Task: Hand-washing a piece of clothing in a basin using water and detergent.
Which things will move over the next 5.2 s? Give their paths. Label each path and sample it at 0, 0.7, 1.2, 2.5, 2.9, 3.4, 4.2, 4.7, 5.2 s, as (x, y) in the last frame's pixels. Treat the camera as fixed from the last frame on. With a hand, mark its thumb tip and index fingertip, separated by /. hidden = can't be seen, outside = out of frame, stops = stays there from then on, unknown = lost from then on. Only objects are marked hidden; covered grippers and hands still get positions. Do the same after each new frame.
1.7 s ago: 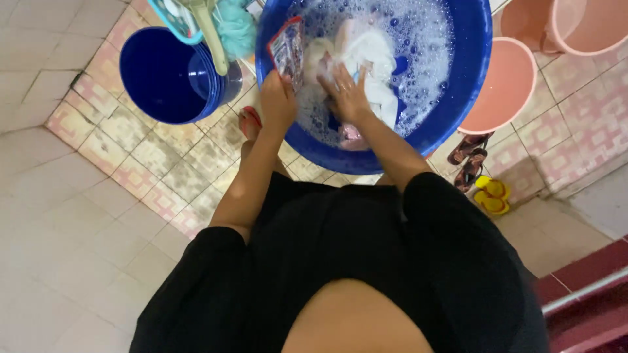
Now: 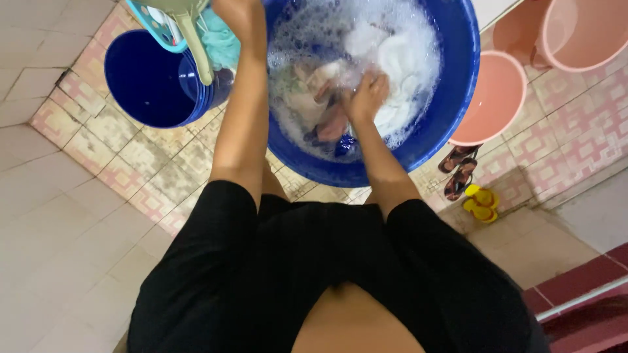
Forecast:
red Surf detergent sachet: hidden (292, 36) hidden (351, 27) (342, 35) (335, 33) (351, 32) (350, 15) (353, 18)
cream garment with pink print: (302, 90) (334, 64) (323, 100) (343, 133) stops
pink and white garment: (378, 74) (389, 75) (389, 82) (365, 118) stops
right hand: (347, 92)/(362, 72) (337, 92)/(347, 73) (331, 119)/(333, 103) (367, 51)/(384, 29) (344, 17)/(346, 3) (346, 3)/outside outside stops

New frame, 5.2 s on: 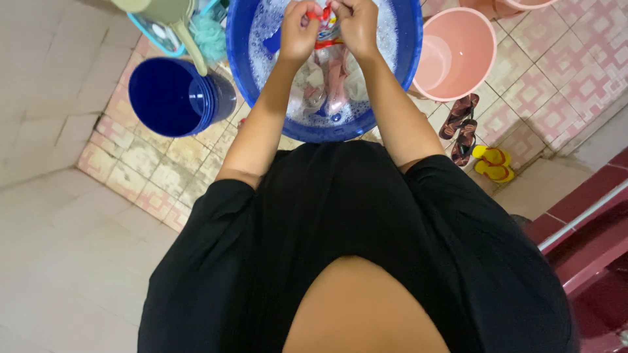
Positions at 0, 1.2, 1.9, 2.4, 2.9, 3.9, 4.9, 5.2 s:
red Surf detergent sachet: (327, 26) (329, 23) (338, 61) (323, 65) (320, 70) (315, 73) (295, 64) (292, 68)
left hand: (315, 16)/(317, 13) (332, 26)/(330, 18) (328, 34)/(327, 30) (320, 35)/(320, 32) (322, 37)/(319, 43) (324, 55)/(317, 41) (299, 46)/(296, 39) (296, 53)/(293, 46)
right hand: (334, 2)/(334, 2) (338, 4)/(335, 6) (326, 5)/(327, 12) outside/(321, 21) outside/(320, 24) outside/(324, 24) (312, 41)/(302, 35) (314, 50)/(301, 44)

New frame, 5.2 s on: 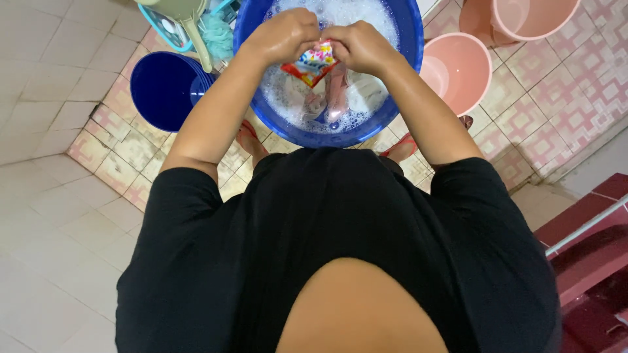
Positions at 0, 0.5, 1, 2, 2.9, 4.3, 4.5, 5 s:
red Surf detergent sachet: (311, 62) (307, 77) (320, 90) (313, 69) (326, 58) (340, 77) (343, 74) (332, 81)
left hand: (316, 48)/(314, 41) (316, 62)/(314, 55) (318, 75)/(321, 74) (331, 56)/(333, 45) (326, 58)/(322, 56) (330, 47)/(328, 57) (336, 52)/(331, 62) (329, 57)/(325, 60)
right hand: (334, 46)/(322, 39) (319, 70)/(319, 58) (332, 67)/(325, 67) (332, 57)/(324, 45) (329, 52)/(335, 49) (336, 40)/(334, 54) (330, 44)/(331, 57) (335, 48)/(332, 56)

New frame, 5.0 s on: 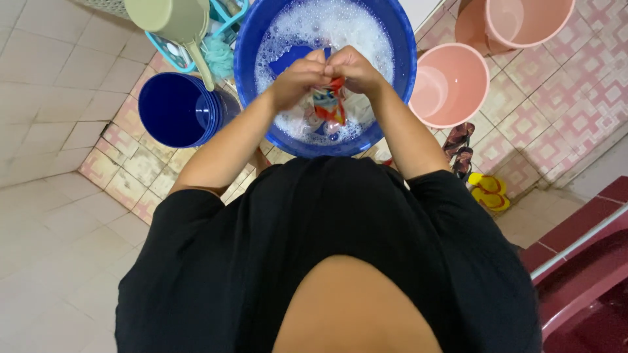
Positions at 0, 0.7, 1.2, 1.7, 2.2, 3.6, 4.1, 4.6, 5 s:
red Surf detergent sachet: (329, 100) (320, 97) (310, 89) (246, 24) hidden (225, 41) stops
cream garment with pink print: (310, 116) (310, 116) (310, 116) (310, 116) (308, 100) (340, 93) (326, 107) (344, 103) (346, 106)
pink and white garment: (351, 110) (351, 110) (351, 110) (350, 80) (359, 76) (362, 63) stops
left hand: (325, 79)/(322, 81) (332, 80)/(324, 84) (310, 82)/(310, 86) (242, 30)/(242, 22) (230, 30)/(225, 28) (345, 86)/(339, 93) (320, 93)/(316, 97) (340, 85)/(329, 91) (350, 90)/(348, 88)
right hand: (330, 70)/(328, 78) (328, 80)/(335, 83) (325, 85)/(321, 76) (334, 115)/(333, 105) (329, 132)/(324, 113) (348, 81)/(333, 82) (338, 97)/(334, 100) (352, 90)/(337, 90) (352, 89)/(339, 87)

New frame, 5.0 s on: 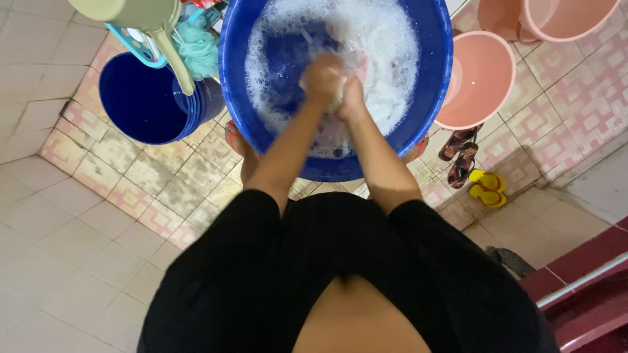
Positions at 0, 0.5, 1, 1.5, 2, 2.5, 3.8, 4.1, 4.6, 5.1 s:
cream garment with pink print: (337, 93) (333, 83) (334, 72) (323, 85) (287, 109) stops
pink and white garment: (361, 65) (361, 65) (361, 65) (358, 87) (386, 105) (396, 99) (350, 103) (355, 109) (334, 93) (346, 101)
left hand: (341, 68)/(339, 66) (350, 95)/(340, 90) (343, 79)/(334, 70) (298, 62)/(282, 45) (331, 80)/(332, 70) (335, 82)/(334, 56) (350, 87)/(342, 79) (348, 82)/(340, 71) (353, 90)/(339, 74) (361, 105)/(350, 101)
right hand: (343, 67)/(329, 64) (333, 67)/(320, 73) (347, 60)/(328, 63) (343, 82)/(365, 72) (396, 81)/(388, 67) (410, 82)/(392, 59) (353, 68)/(333, 76) (349, 73)/(327, 76) (335, 77)/(324, 81) (350, 73)/(343, 82)

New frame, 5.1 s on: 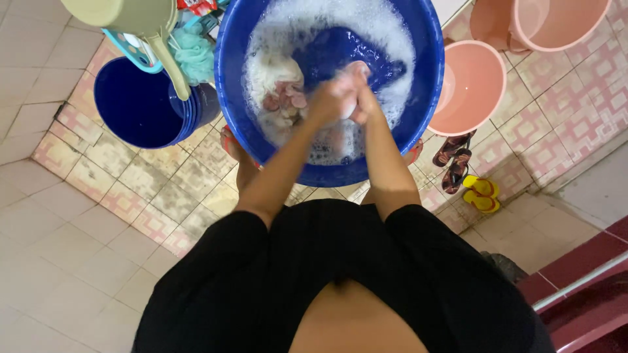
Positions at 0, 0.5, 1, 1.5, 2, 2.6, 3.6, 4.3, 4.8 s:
pink and white garment: (346, 88) (311, 89) (328, 81) (332, 65) (340, 55) (339, 89) (339, 70) (328, 76) (331, 102)
left hand: (362, 100)/(351, 96) (298, 64)/(291, 64) (329, 103)/(323, 77) (315, 37)/(325, 41) (319, 29)/(311, 40) (340, 79)/(337, 72) (361, 80)/(354, 73) (333, 122)/(337, 101) (311, 116)/(311, 97)
right hand: (352, 69)/(344, 78) (326, 83)/(328, 83) (327, 109)/(335, 72) (349, 49)/(355, 45) (363, 70)/(369, 59) (360, 81)/(333, 86) (352, 64)/(340, 71) (329, 115)/(330, 98) (355, 134)/(356, 116)

